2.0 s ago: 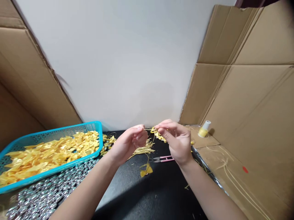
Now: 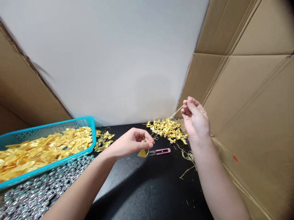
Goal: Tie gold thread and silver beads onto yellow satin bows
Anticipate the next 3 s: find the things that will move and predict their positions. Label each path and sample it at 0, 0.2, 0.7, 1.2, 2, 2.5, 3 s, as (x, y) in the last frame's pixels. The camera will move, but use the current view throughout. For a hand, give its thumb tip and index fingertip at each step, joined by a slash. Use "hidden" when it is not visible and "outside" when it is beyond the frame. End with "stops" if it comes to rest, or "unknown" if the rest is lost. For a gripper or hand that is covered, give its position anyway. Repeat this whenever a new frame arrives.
yellow satin bow with gold thread: (143, 152) (143, 153) (173, 151) (126, 170) (158, 156) (158, 157) (157, 153)
left hand: (155, 146)/(152, 146) (156, 141)/(154, 144) (154, 133)/(153, 131) (155, 133)/(155, 138) (160, 152)/(158, 153) (159, 156)/(158, 156) (159, 147)/(155, 152)
right hand: (187, 100)/(188, 100) (183, 100)/(183, 101) (159, 114)/(158, 115) (153, 117)/(154, 117) (197, 96)/(198, 97) (200, 94)/(198, 92) (201, 91)/(194, 98)

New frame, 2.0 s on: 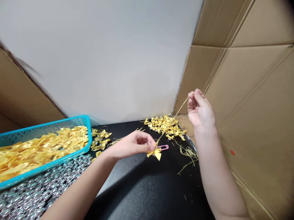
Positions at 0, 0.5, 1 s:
right hand: (194, 91)/(195, 92) (197, 88)/(195, 86) (198, 85)/(190, 92)

